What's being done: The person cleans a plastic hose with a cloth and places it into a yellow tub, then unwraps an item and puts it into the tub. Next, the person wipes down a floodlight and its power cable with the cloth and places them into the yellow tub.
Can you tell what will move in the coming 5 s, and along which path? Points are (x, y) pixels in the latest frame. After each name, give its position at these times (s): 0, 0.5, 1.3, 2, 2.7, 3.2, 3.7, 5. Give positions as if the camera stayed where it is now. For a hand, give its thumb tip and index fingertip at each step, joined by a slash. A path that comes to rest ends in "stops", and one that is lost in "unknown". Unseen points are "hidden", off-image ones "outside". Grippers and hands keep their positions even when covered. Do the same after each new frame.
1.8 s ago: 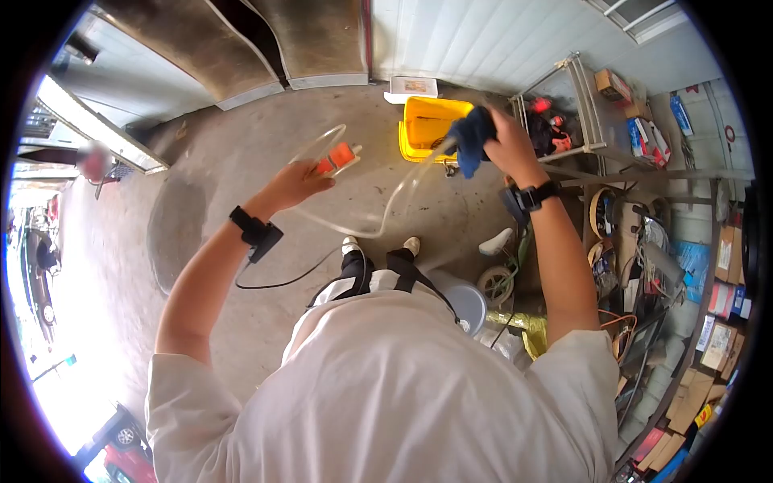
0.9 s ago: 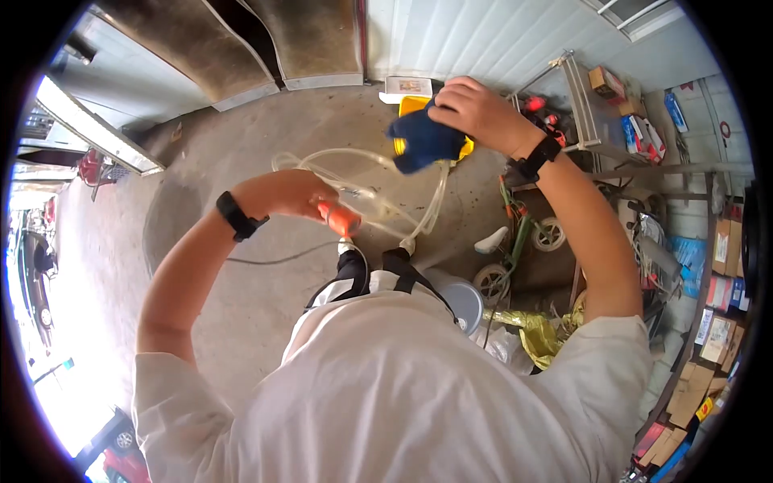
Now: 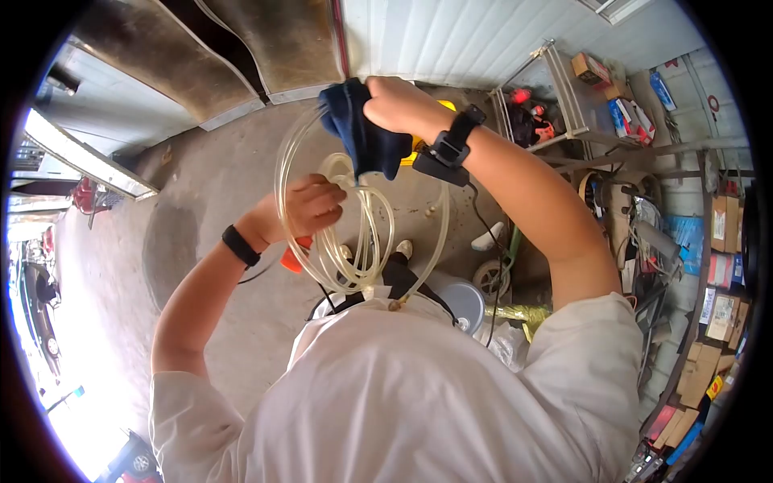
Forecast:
clear plastic hose with orange connector: (348, 211) (323, 200) (235, 139) (328, 193) (320, 172) (285, 186) (325, 137) (430, 154)
dark blue cloth: (362, 129) (378, 135) (400, 198) (382, 178) (341, 204) (470, 201) (356, 201) (500, 211)
left hand: (323, 217)/(334, 212) (300, 185)/(266, 184) (172, 136)/(167, 140) (330, 191)/(323, 190) (315, 176)/(332, 171) (279, 170)/(282, 167) (324, 164)/(332, 168) (408, 156)/(406, 149)
right hand: (374, 104)/(375, 104) (377, 115)/(379, 118) (402, 193)/(404, 182) (385, 170)/(399, 163) (364, 241)/(357, 230) (519, 181)/(509, 167) (352, 226)/(352, 196) (501, 197)/(505, 195)

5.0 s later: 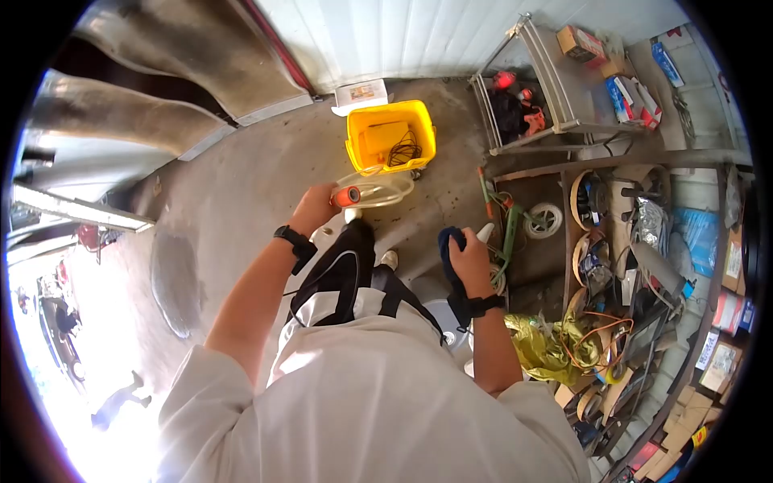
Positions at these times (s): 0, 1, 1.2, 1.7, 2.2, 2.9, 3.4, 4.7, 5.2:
clear plastic hose with orange connector: (372, 191) (388, 145) (392, 149) (389, 140) (388, 146) stops
dark blue cloth: (452, 254) (438, 194) (438, 193) (437, 184) (435, 192) (510, 136) (573, 197) (589, 241) (583, 247)
left hand: (338, 205)/(338, 195) (377, 144)/(380, 146) (378, 143)/(382, 143) (378, 144)/(382, 122) (405, 133)/(411, 124) outside (556, 128)/(563, 112) (574, 149)/(573, 129) (565, 126)/(561, 103)
right hand: (451, 238)/(459, 233) (430, 202)/(435, 199) (434, 198)/(439, 194) (434, 191)/(438, 188) (439, 191)/(443, 194) (524, 139)/(524, 145) (583, 197)/(583, 198) (599, 241)/(597, 241) (593, 245)/(594, 246)

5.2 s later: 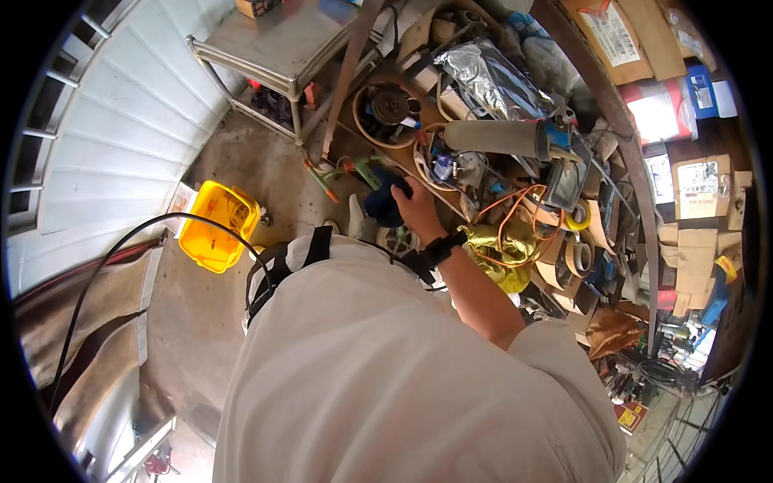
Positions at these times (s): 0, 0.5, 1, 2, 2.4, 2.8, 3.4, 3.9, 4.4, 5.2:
dark blue cloth: (385, 198) (402, 204) (419, 200) (358, 185) (387, 222) (417, 210) (537, 201) (518, 122) (563, 137) (580, 246)
silver foil bag with red item: (489, 80) (489, 80) (489, 80) (489, 80) (489, 80) (489, 80) (489, 80) (489, 80) (515, 92) (548, 207)
left hand: (175, 233)/(166, 203) (120, 257)/(106, 227) unknown
right hand: (393, 187)/(401, 180) (411, 190)/(418, 185) (432, 181)/(434, 179) (342, 185)/(355, 158) (388, 219)/(407, 200) (417, 211)/(439, 195) (542, 174)/(551, 171) (504, 128)/(511, 127) (565, 127)/(572, 126) (605, 229)/(595, 230)

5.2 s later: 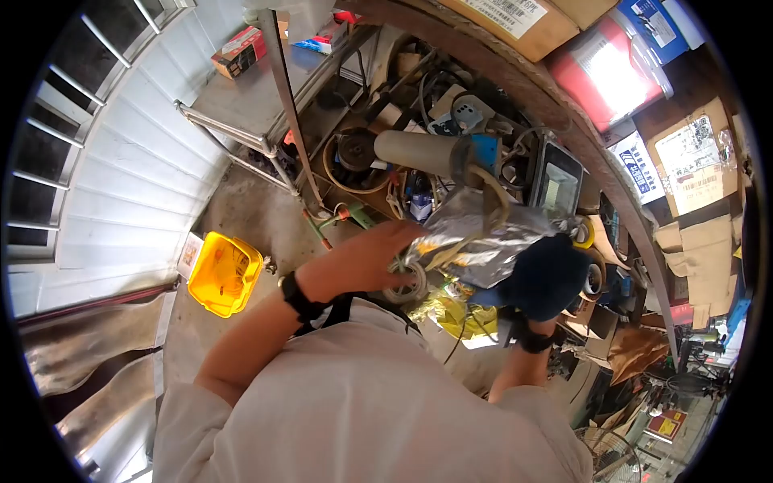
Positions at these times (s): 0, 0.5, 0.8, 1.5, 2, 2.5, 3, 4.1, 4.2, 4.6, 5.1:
dark blue cloth: (542, 278) (459, 291) (436, 303) (274, 379) (279, 339) (148, 328) (124, 279) (169, 251) (198, 242) (194, 262) (220, 262)
silver foil bag with red item: (481, 239) (394, 255) (345, 290) (249, 336) (185, 308) (132, 329) (134, 338) (162, 281) (181, 274) (187, 271) (210, 273)
left hand: (412, 280)/(427, 232) (391, 282)/(390, 244) (341, 295)/(333, 254) (288, 339)/(285, 305) (153, 312)/(160, 306) (126, 348)/(130, 341) (129, 390)/(132, 383) (165, 302)/(159, 298) (175, 298)/(171, 295) (185, 288)/(182, 285) (205, 287)/(203, 287)
right hand: (574, 252)/(559, 255) (466, 276)/(455, 270) (386, 298)/(408, 281) (262, 374)/(247, 362) (281, 361)/(280, 343) (147, 343)/(145, 335) (148, 328)/(129, 292) (164, 257)/(164, 257) (193, 250)/(190, 252) (192, 274)/(189, 266) (215, 273)/(215, 265)

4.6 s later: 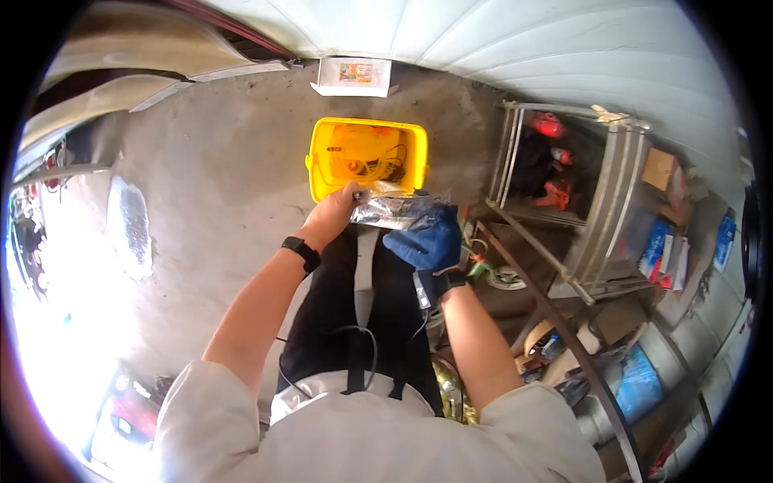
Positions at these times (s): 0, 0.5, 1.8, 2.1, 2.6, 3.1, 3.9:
dark blue cloth: (428, 240) (402, 190) (428, 191) (432, 196) (456, 223) (521, 368) (456, 458)
silver foil bag with red item: (396, 209) (369, 168) (357, 151) (346, 157) stops
left hand: (358, 202)/(358, 192) (343, 159)/(341, 154) (364, 149)/(369, 142) (343, 147)/(351, 133) (408, 194)/(404, 176) (481, 370)/(497, 334) (482, 469)/(490, 457)
right hand: (401, 236)/(412, 225) (380, 185)/(390, 177) (429, 179)/(427, 173) (434, 183)/(433, 177) (448, 213)/(447, 191) (499, 363)/(541, 332) (467, 454)/(478, 453)

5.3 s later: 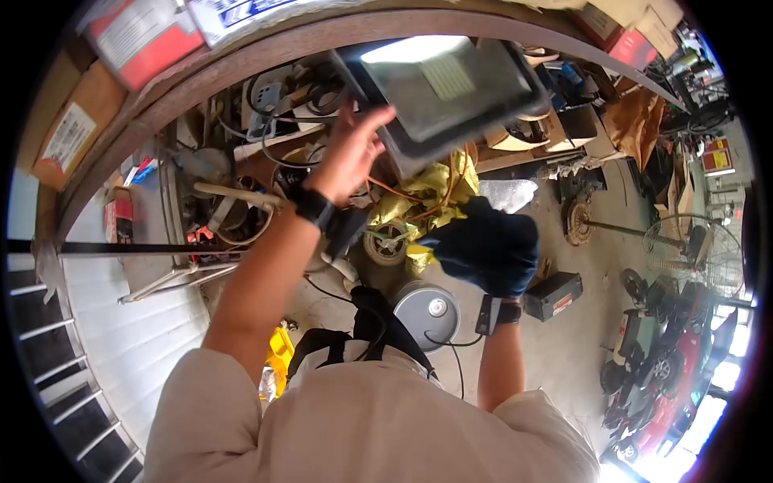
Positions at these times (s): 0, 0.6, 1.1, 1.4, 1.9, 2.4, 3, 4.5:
dark blue cloth: (488, 248) (492, 371) (342, 467) (257, 468) (231, 472) (233, 441) (208, 468) (240, 373)
black floodlight with orange cable: (442, 87) (367, 452) outside outside outside (210, 473) outside (247, 458)
left hand: (391, 114)/(369, 93) (360, 403)/(338, 338) outside/(242, 472) outside/(223, 482) (240, 475)/(228, 466) (247, 465)/(228, 453) (239, 471)/(226, 461) (282, 472)/(269, 462)
right hand: (491, 239)/(508, 227) (467, 337)/(498, 326) (308, 457)/(311, 443) (241, 470)/(222, 447) (245, 481)/(219, 479) (231, 458)/(207, 440) (230, 480)/outside (258, 375)/(240, 375)

